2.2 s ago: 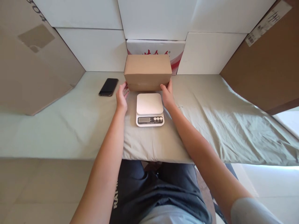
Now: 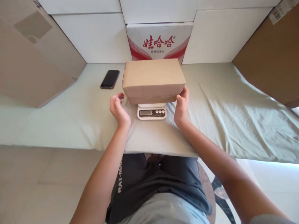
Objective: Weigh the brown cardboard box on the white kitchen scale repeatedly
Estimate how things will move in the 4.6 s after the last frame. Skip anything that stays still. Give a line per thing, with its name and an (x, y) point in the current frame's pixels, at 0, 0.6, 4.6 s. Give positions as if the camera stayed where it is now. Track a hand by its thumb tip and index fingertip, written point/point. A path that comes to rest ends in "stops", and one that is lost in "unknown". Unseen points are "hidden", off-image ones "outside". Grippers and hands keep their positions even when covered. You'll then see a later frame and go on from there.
small brown cardboard box: (154, 82) (154, 81) (152, 62)
left hand: (115, 97)/(123, 96) (123, 97)/(126, 92) (130, 75)/(132, 69)
right hand: (177, 95)/(179, 85) (177, 94)/(177, 86) (172, 71)/(171, 61)

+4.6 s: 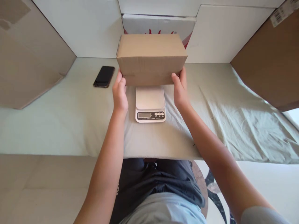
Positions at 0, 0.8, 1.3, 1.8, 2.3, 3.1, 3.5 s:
small brown cardboard box: (152, 59) (155, 82) stops
left hand: (127, 74)/(129, 66) (123, 99)/(125, 92) (122, 99)/(125, 93) (110, 99)/(109, 90) (104, 97)/(111, 93) (115, 96)/(120, 97) (114, 96)/(120, 95)
right hand: (173, 71)/(172, 60) (175, 101)/(181, 86) (173, 100)/(179, 87) (180, 95)/(187, 84) (185, 92)/(185, 86) (183, 91)/(181, 86) (186, 89)/(184, 84)

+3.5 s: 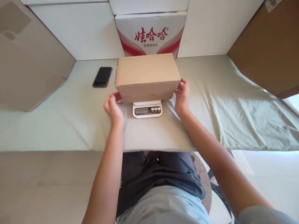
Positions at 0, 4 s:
small brown cardboard box: (148, 78) (144, 58)
right hand: (180, 83)/(178, 79) (163, 80)/(167, 63)

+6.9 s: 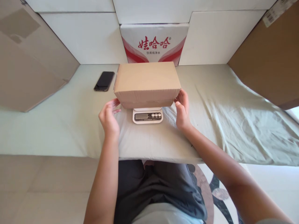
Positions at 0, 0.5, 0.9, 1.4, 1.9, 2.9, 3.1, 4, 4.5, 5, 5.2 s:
small brown cardboard box: (147, 85) (148, 85) (150, 75) (145, 70) (147, 71) (148, 70) (146, 61) (151, 85) stops
left hand: (110, 104)/(117, 100) (112, 104)/(116, 96) (120, 96)/(122, 82) (126, 77)/(127, 73) (123, 76)/(129, 75) unknown
right hand: (177, 102)/(176, 88) (174, 102)/(173, 85) (175, 99)/(175, 82) (166, 74)/(165, 68) (168, 74)/(166, 71) (169, 74)/(166, 73) (169, 71)/(168, 68) (167, 106)/(174, 95) stops

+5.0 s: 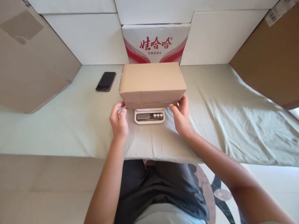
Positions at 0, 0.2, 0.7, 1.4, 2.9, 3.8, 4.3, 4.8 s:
small brown cardboard box: (152, 86) (152, 86) (152, 85) (152, 86) (154, 86) (153, 59) (149, 69) (149, 69)
left hand: (124, 109)/(125, 102) (124, 109)/(126, 103) (121, 107)/(123, 101) (108, 89)/(111, 87) (114, 90)/(118, 89) (126, 70)/(133, 69) (125, 74)/(129, 75) (125, 76)/(128, 76)
right hand: (170, 105)/(176, 94) (170, 104)/(175, 94) (175, 102)/(180, 90) (183, 97)/(182, 92) (186, 94)/(181, 92) (182, 65)/(171, 68) unknown

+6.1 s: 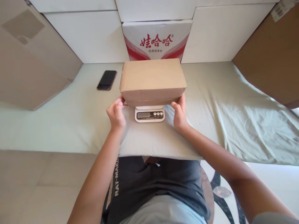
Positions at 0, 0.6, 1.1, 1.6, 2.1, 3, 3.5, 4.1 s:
small brown cardboard box: (153, 82) (151, 83) (152, 83) (152, 83) (152, 83) (152, 83) (158, 68) (149, 67)
left hand: (120, 101)/(125, 96) (118, 100)/(123, 95) (117, 100)/(123, 95) (116, 99)/(123, 95) (109, 99)/(115, 91) (116, 99)/(122, 92) (121, 92)/(126, 83) (128, 74)/(131, 73)
right hand: (171, 103)/(172, 89) (170, 103)/(171, 91) (171, 102)/(173, 91) (172, 100)/(173, 89) (180, 97)/(182, 85) (179, 97)/(175, 86) (189, 82)/(180, 73) (167, 75)/(169, 70)

